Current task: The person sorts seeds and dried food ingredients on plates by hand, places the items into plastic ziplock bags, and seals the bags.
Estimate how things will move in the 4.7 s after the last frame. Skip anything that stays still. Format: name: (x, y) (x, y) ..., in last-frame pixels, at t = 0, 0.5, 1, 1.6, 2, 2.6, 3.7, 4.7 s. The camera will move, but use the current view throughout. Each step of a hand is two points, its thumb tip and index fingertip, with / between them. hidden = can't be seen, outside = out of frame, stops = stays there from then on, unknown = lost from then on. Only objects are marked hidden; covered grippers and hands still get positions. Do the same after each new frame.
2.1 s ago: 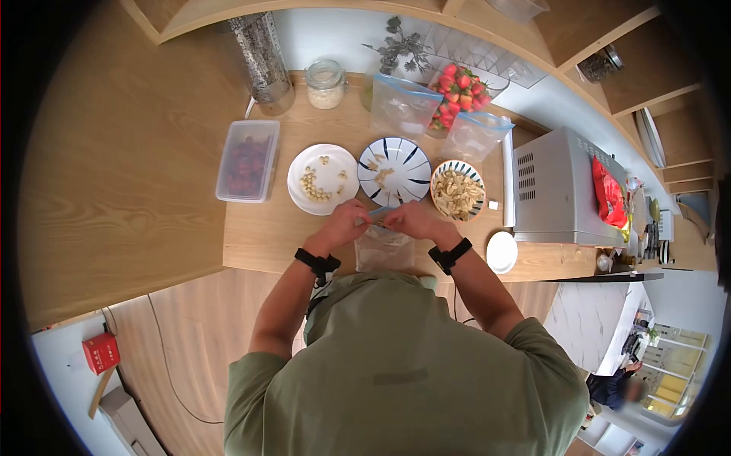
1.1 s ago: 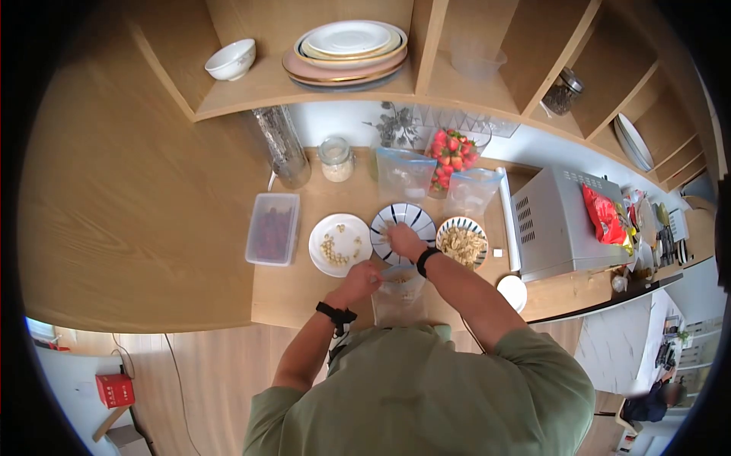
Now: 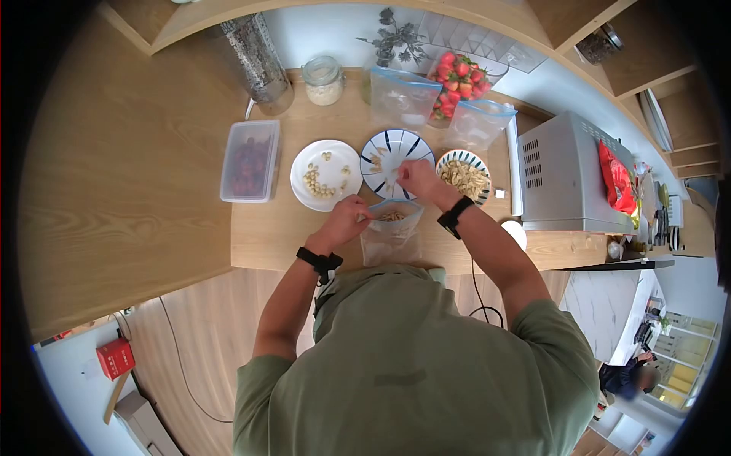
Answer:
right hand: (394, 191)/(398, 183) (386, 179)/(388, 172) (398, 210)/(397, 205) (393, 185)/(390, 183) (403, 214)/(401, 211) (373, 169)/(372, 146) (394, 213)/(392, 208) (390, 170)/(389, 167)

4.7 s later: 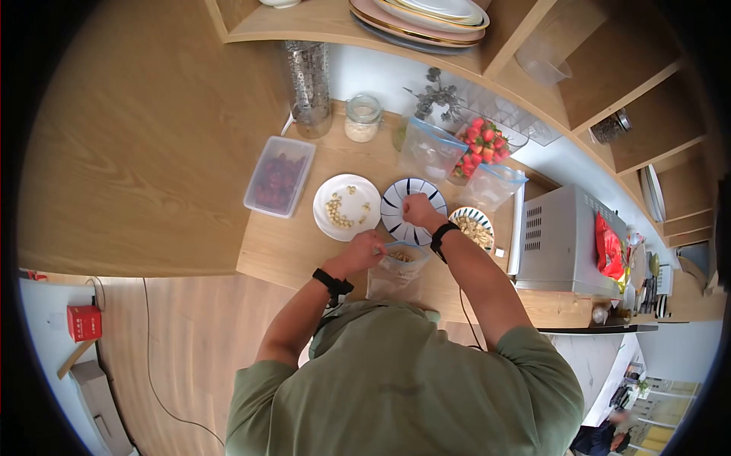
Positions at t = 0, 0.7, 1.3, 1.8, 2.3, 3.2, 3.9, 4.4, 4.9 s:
clear ziplock bag with blue seal: (396, 271) (398, 272) (398, 272) (398, 271) (398, 274) (371, 161) (366, 154) stops
left hand: (381, 256)/(383, 253) (383, 256)/(386, 253) (383, 255)/(386, 252) (382, 257)/(385, 254) (382, 254)/(384, 251) (341, 146)/(341, 146) (347, 143)/(349, 138) (357, 144)/(358, 140) (362, 136)/(363, 133)
right hand: (406, 215)/(406, 212) (420, 217)/(419, 216) (410, 229)/(412, 226) (406, 218)/(408, 214) (430, 262)/(430, 259) (405, 149)/(406, 148) (394, 149)/(395, 146) (383, 145)/(384, 143) (377, 135)/(378, 134)

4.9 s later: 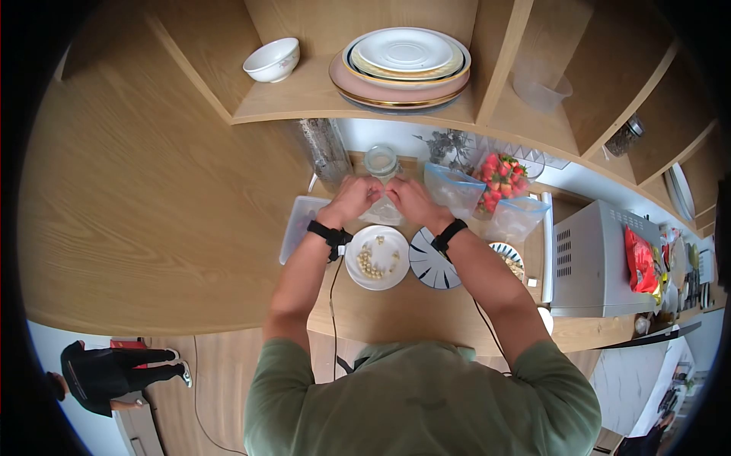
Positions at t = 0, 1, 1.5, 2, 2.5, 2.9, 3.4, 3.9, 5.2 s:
clear ziplock bag with blue seal: (383, 209) (397, 205) (391, 200) (391, 202) (395, 220) (393, 211) stops
clear ziplock bag with blue seal: (452, 190) (452, 190) (452, 190) (439, 188) (461, 201) (468, 216) (446, 202) (429, 302) (385, 313)
left hand: (378, 194)/(379, 191) (363, 191)/(369, 188) (357, 185)/(362, 183) (362, 193)/(366, 188) (369, 221)/(375, 216) (369, 211)/(373, 208) (371, 205)/(371, 198) (393, 251)/(394, 239) (358, 300)/(364, 299)
right hand: (391, 192)/(392, 190) (422, 196)/(421, 196) (422, 188)/(419, 187) (458, 189)/(458, 186) (487, 220)/(486, 217) (493, 246)/(495, 241) (470, 219)/(468, 215) (472, 303)/(469, 299) (406, 305)/(408, 303)

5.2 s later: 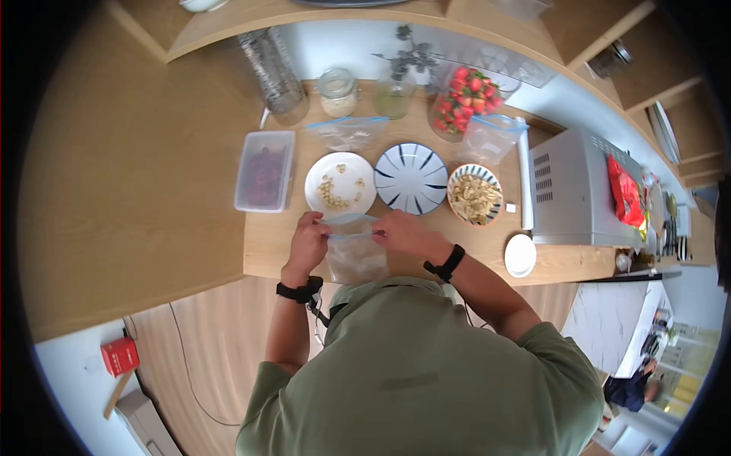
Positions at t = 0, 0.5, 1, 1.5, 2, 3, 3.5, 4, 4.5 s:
clear ziplock bag with blue seal: (355, 249) (353, 248) (355, 248) (359, 250) (362, 247) (377, 240) stops
left hand: (323, 236)/(330, 233) (318, 238)/(327, 236) (321, 234)/(330, 232) (325, 233)/(333, 230) (329, 224)/(333, 221) (337, 203)/(335, 196) (333, 197)/(333, 194) (358, 199)/(358, 198) (364, 215)/(366, 212)
right hand: (377, 235)/(379, 233) (361, 180)/(358, 181) (355, 179)/(354, 181) (350, 210)/(349, 208) (391, 224)/(386, 219) (407, 213)/(401, 213) (407, 217)/(403, 215) (401, 216)/(396, 213) (399, 217)/(394, 215)

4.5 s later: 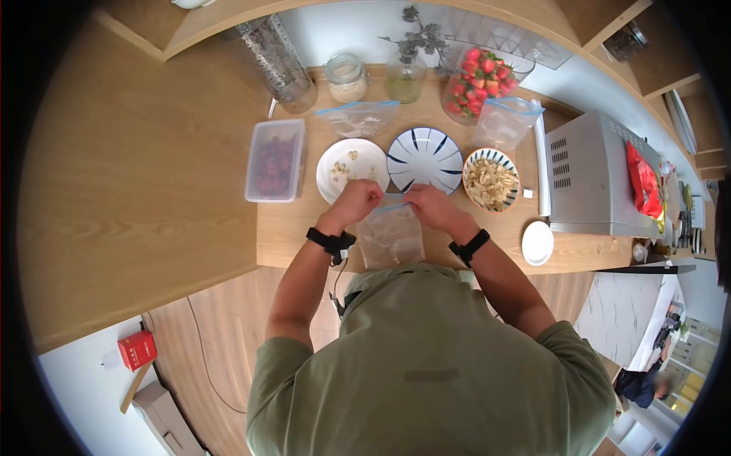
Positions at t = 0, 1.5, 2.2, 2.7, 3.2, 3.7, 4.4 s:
left hand: (378, 202)/(380, 200) (350, 177)/(352, 175) (378, 201)/(379, 196) (348, 192)/(339, 180) (348, 191)/(348, 188) (349, 192)/(349, 187) (373, 201)/(370, 195)

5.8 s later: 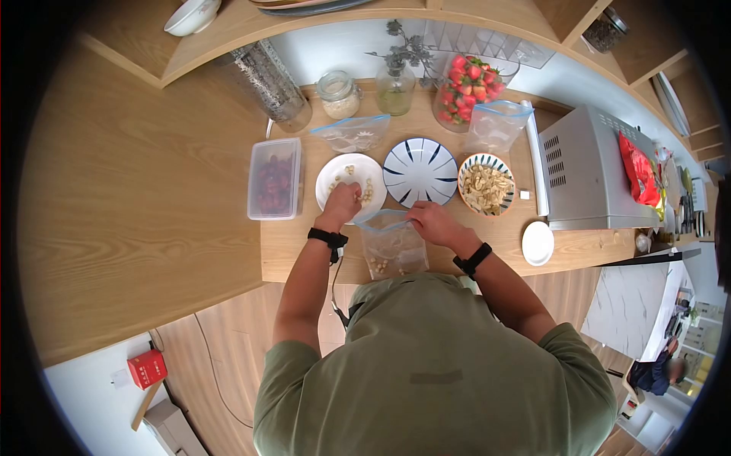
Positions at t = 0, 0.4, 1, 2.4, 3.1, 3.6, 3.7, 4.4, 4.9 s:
left hand: (357, 204)/(358, 194) (353, 202)/(353, 195) (378, 218)/(379, 213) (350, 208)/(350, 200) (373, 222)/(375, 212) (379, 228)/(382, 221) (370, 218)/(371, 211) (365, 206)/(360, 203) (356, 208)/(354, 202)

